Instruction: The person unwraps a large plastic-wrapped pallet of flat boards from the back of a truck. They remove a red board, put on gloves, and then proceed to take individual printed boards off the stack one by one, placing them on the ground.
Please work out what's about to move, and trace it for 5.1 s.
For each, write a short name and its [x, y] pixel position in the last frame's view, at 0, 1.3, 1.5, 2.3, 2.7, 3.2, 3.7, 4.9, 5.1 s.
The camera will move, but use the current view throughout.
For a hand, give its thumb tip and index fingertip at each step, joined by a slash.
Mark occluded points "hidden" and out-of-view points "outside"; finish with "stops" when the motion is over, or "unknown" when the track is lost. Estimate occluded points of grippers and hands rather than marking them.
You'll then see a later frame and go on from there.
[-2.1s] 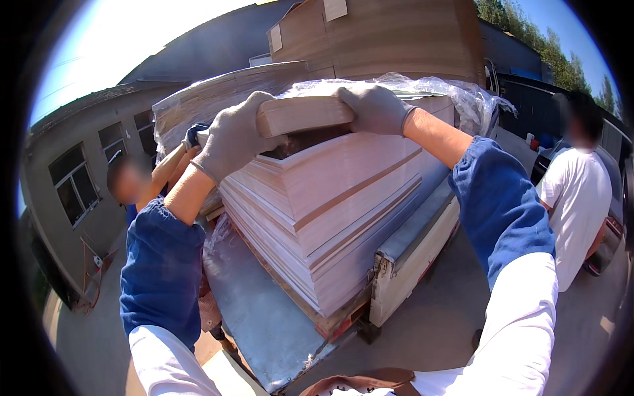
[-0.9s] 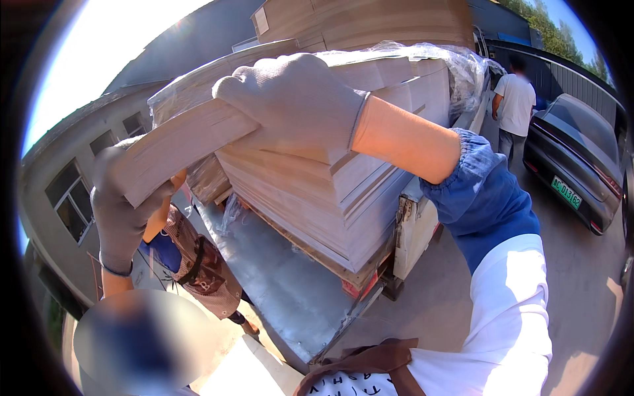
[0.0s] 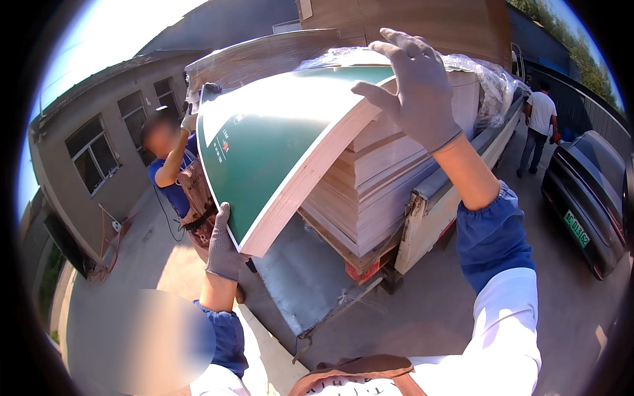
thick bundle of green pear-print sheets: [272, 124] outside [227, 384] [244, 383] [246, 382] [243, 379] [244, 378] [244, 371] [244, 371]
left hand: [223, 205]/[238, 201] outside outside outside outside outside outside outside outside
right hand: [352, 104]/[378, 62] outside outside outside outside outside [285, 394]/[291, 394] outside outside

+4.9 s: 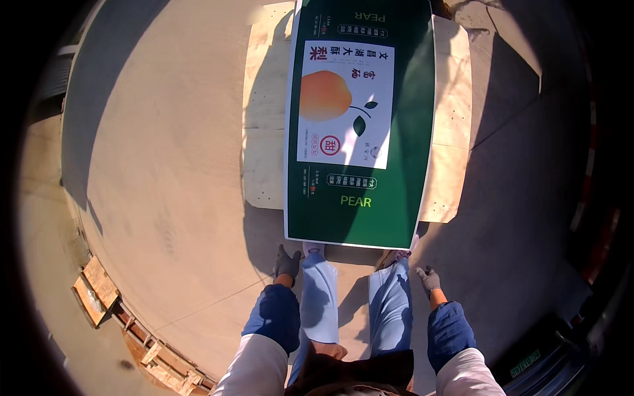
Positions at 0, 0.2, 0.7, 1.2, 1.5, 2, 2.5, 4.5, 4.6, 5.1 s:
thin bundle of green pear-print sheets: [218, 291] [218, 291] [218, 291] [218, 291] hidden hidden hidden [585, 182] [588, 180] [594, 250]
left hand: [298, 252]/[277, 246] [290, 293]/[276, 285] [386, 229]/[374, 210] unknown
right hand: [413, 268]/[424, 265] [420, 314]/[424, 314] [475, 336]/[468, 336] unknown

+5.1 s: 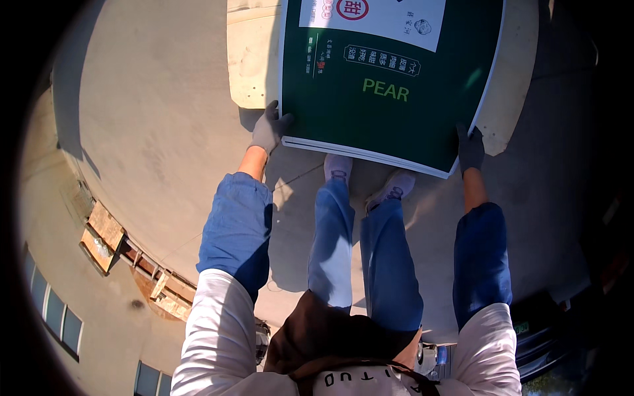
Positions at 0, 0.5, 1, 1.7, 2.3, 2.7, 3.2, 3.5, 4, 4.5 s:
thin bundle of green pear-print sheets: [388, 25] [390, 22] outside outside outside outside outside outside outside outside
left hand: [291, 115]/[284, 102] [294, 113]/[285, 99] [329, 118]/[340, 120] [334, 135]/[338, 136] [334, 135]/[341, 131] [318, 132]/[327, 130] [313, 113]/[325, 117] [318, 101]/[336, 114] [344, 119]/[342, 130] unknown
right hand: [460, 122]/[470, 126] [453, 118]/[466, 123] [422, 45]/[440, 17] [397, 73]/[411, 40] [467, 41]/[489, 53] [461, 35]/[481, 49] [497, 68]/[489, 64] [459, 133]/[472, 133] [464, 307]/[460, 299] unknown

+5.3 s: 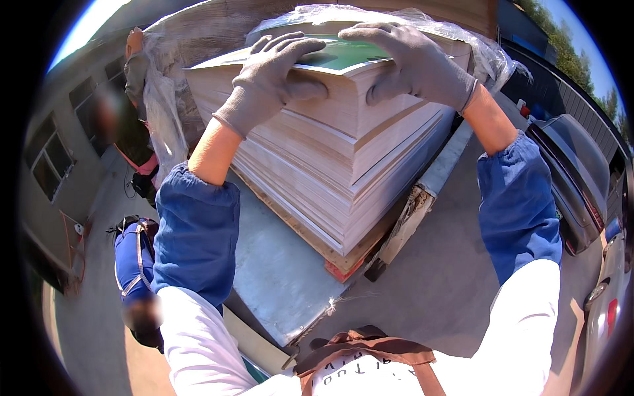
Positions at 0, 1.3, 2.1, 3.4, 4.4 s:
thick bundle of green pear-print sheets: [312, 61] [265, 308] [273, 380] [300, 368] [212, 343]
left hand: [320, 86]/[320, 42] [275, 310]/[242, 301] [266, 380]/[257, 388] [275, 379]/[276, 385] [168, 372]/[160, 373]
right hand: [366, 91]/[350, 33] [297, 306]/[302, 298] [300, 370]/[297, 376] [290, 369]/[297, 371] [176, 376]/[171, 373]

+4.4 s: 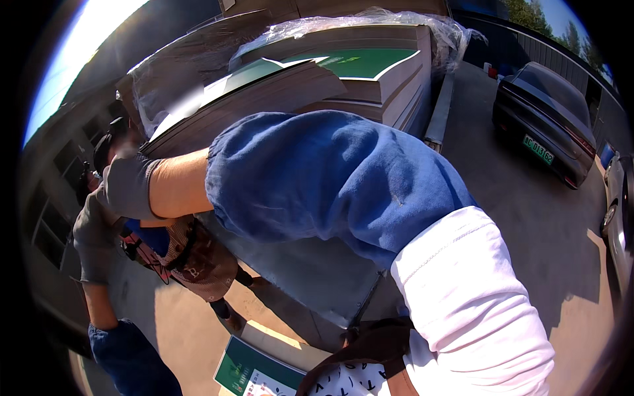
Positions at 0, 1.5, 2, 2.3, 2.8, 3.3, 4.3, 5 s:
thick bundle of green pear-print sheets: [223, 104] [261, 156] [263, 197] [255, 270] [260, 334] [265, 323] [267, 275] [272, 316]
left hand: [120, 214]/[102, 191] [243, 269]/[251, 263] [288, 322]/[294, 320] [309, 387]/[316, 384] outside outside/[365, 393] outside outside
right hand: [131, 203]/[123, 192] [359, 157]/[379, 147] [381, 216]/[395, 207] [380, 273]/[390, 265] [378, 278]/[383, 276] [373, 262]/[378, 261] [394, 274]/[403, 275] [391, 254]/[400, 279]

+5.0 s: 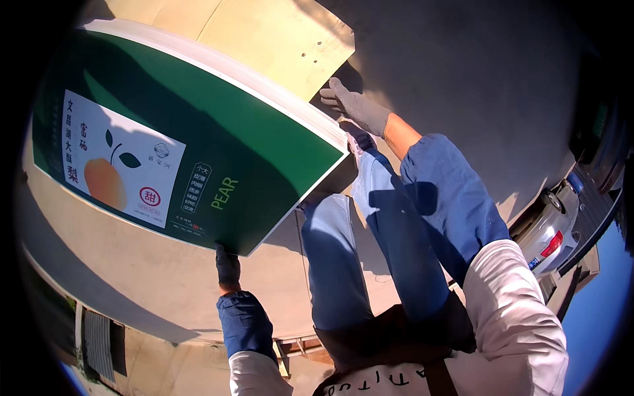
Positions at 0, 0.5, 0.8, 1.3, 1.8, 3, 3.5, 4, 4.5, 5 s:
thick bundle of green pear-print sheets: [134, 144] [112, 182] hidden hidden hidden hidden hidden hidden hidden hidden
thick bundle of green pear-print sheets: outside outside outside outside outside hidden hidden hidden hidden [105, 374]
left hand: [216, 246]/[224, 236] [221, 250]/[228, 242] [276, 234]/[252, 232] unknown
right hand: [332, 79]/[321, 100] [305, 110]/[303, 118] [452, 163]/[450, 159] unknown

